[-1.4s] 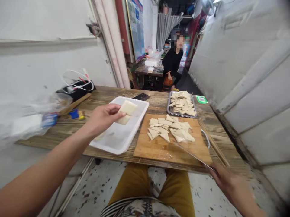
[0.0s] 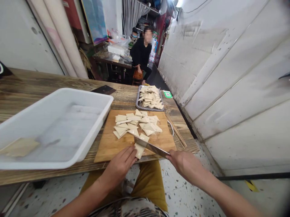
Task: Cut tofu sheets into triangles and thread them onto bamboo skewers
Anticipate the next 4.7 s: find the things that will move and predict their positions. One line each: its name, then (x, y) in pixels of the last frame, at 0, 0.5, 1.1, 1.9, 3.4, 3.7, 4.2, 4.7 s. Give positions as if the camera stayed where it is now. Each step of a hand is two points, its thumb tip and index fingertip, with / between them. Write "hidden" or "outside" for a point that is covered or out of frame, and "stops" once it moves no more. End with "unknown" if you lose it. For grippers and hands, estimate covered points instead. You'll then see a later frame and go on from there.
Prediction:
steel cleaver: (152, 148) (160, 144) (171, 139) (162, 149) (154, 140) (150, 144) (147, 145) (146, 145)
rectangular tofu sheet: (141, 146) (143, 143) (146, 141) (142, 148) stops
left hand: (134, 160)/(139, 151) (130, 153)/(136, 143) (143, 144)/(149, 134) (133, 158)/(138, 150) (137, 157)/(143, 148) (134, 164)/(140, 157) stops
right hand: (167, 155)/(173, 160) (173, 155)/(175, 160) (183, 153)/(183, 159) (176, 159)/(179, 165) (171, 148)/(175, 153) (168, 150)/(174, 155) (166, 149)/(172, 152) (165, 147)/(172, 150)

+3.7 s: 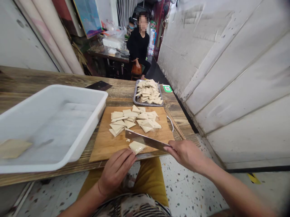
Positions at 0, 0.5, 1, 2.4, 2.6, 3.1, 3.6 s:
steel cleaver: (148, 141) (144, 143) (143, 143) (142, 144) (142, 145) (146, 132) (154, 129)
rectangular tofu sheet: (137, 146) (137, 146) (138, 146) (138, 145) (138, 145) (140, 134) hidden
left hand: (131, 162)/(136, 156) (131, 164)/(137, 155) (131, 163)/(137, 154) (131, 162)/(138, 154) (133, 161)/(139, 154) (135, 143)/(141, 137) (123, 137)/(126, 129)
right hand: (166, 147)/(173, 152) (164, 147)/(171, 150) (163, 145)/(170, 147) (161, 146)/(166, 146) (160, 147)/(165, 146) (160, 137)/(166, 138) (162, 132)/(167, 133)

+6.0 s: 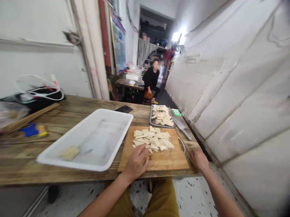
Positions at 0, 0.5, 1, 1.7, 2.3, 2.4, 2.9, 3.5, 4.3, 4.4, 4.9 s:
white plastic tub: (91, 139) (88, 136) (82, 136) stops
bamboo skewer: hidden (192, 146) (180, 158) (156, 180) (160, 177) (160, 176) (158, 177) (159, 175) (146, 173) stops
tofu triangle: hidden hidden hidden hidden hidden hidden (148, 151) (146, 154) (138, 148) stops
left hand: (146, 157)/(150, 149) (117, 151)/(121, 142) (120, 155)/(124, 146) (147, 155)/(148, 146) (150, 152)/(150, 146) (150, 152)/(150, 147) (147, 153)/(147, 149) (145, 155)/(145, 152) (137, 147)/(138, 144) stops

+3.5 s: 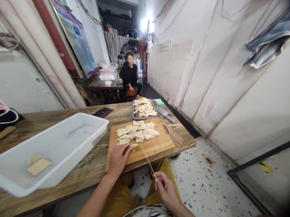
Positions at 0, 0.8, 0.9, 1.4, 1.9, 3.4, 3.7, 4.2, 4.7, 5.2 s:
bamboo skewer: (148, 161) (135, 163) (135, 163) (136, 162) (136, 162) (135, 163) (135, 162) (136, 159) (138, 149) (139, 150)
tofu triangle: (133, 146) (123, 144) (122, 144) (123, 144) (123, 144) (125, 146) (125, 146) (132, 152) (140, 154) (143, 156)
left hand: (131, 148)/(131, 146) (120, 143)/(122, 140) (120, 143)/(122, 140) (120, 143)/(123, 141) (121, 143)/(124, 141) (124, 144)/(127, 144) (124, 144)/(126, 145) (129, 149)/(133, 150) (128, 148)/(130, 148) (126, 143)/(122, 141)
right hand: (156, 177)/(153, 178) (145, 176)/(141, 175) (146, 177)/(141, 175) (146, 177)/(142, 174) (146, 177)/(142, 174) (142, 177)/(137, 175) (142, 175)/(138, 174) (141, 171)/(138, 173) (144, 162)/(141, 165) (147, 165)/(144, 168)

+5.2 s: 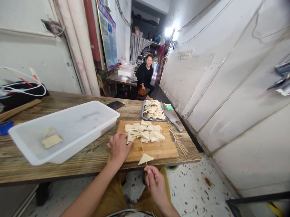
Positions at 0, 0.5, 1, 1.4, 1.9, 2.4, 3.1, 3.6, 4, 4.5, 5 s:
bamboo skewer: (143, 151) (141, 155) (136, 160) (136, 160) (136, 160) (137, 161) (137, 160) (137, 159) (138, 158) (141, 155) (154, 152)
tofu triangle: (145, 159) (144, 162) (140, 168) (140, 167) (139, 168) (140, 168) (140, 167) (141, 166) (141, 165) (142, 159) (155, 156)
tofu triangle: (130, 139) (129, 140) (129, 139) (128, 138) (128, 139) (130, 141) (130, 143) (130, 143) (132, 144) (140, 150) (152, 148)
left hand: (131, 140)/(127, 137) (129, 138)/(129, 132) (126, 139)/(125, 138) (125, 139)/(125, 138) (127, 140)/(126, 138) (129, 142)/(129, 141) (129, 141)/(130, 140) (130, 142)/(130, 141) (131, 142)/(131, 142) (140, 149)/(140, 149) (142, 145)/(137, 143)
right hand: (148, 169)/(144, 171) (148, 173)/(143, 176) (145, 178)/(140, 181) (144, 178)/(140, 181) (144, 178)/(140, 181) (145, 178)/(139, 181) (145, 178)/(139, 179) (145, 176)/(140, 177) (145, 176)/(139, 176) (146, 170)/(141, 170) (158, 167)/(154, 167)

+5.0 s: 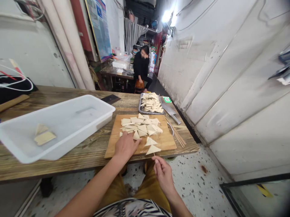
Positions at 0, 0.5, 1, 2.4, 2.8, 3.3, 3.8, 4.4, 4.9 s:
bamboo skewer: (151, 145) (145, 150) (136, 152) (136, 155) (136, 155) (136, 156) (137, 156) (136, 154) (137, 153)
tofu triangle: (153, 149) (147, 155) (140, 159) (140, 162) (140, 162) (140, 163) (140, 163) (140, 161) (140, 160)
tofu triangle: (150, 142) (144, 146) (135, 151) (134, 154) (135, 154) (135, 154) (135, 155) (135, 153) (136, 152)
tofu triangle: (122, 134) (124, 130) (121, 133) (125, 135) (125, 135) (125, 136) (125, 136) (128, 137) (130, 138)
left hand: (140, 139)/(134, 137) (131, 132)/(130, 130) (126, 133)/(122, 124) (123, 133)/(126, 131) (124, 134)/(128, 132) (125, 133)/(128, 132) (124, 134)/(127, 133) (127, 135)/(130, 133) (130, 136)/(131, 135)
right hand: (156, 160)/(152, 159) (152, 165)/(147, 165) (145, 169)/(140, 170) (145, 171)/(140, 174) (146, 172)/(141, 174) (146, 173)/(140, 174) (146, 173)/(140, 174) (146, 171)/(140, 173) (145, 170)/(140, 172)

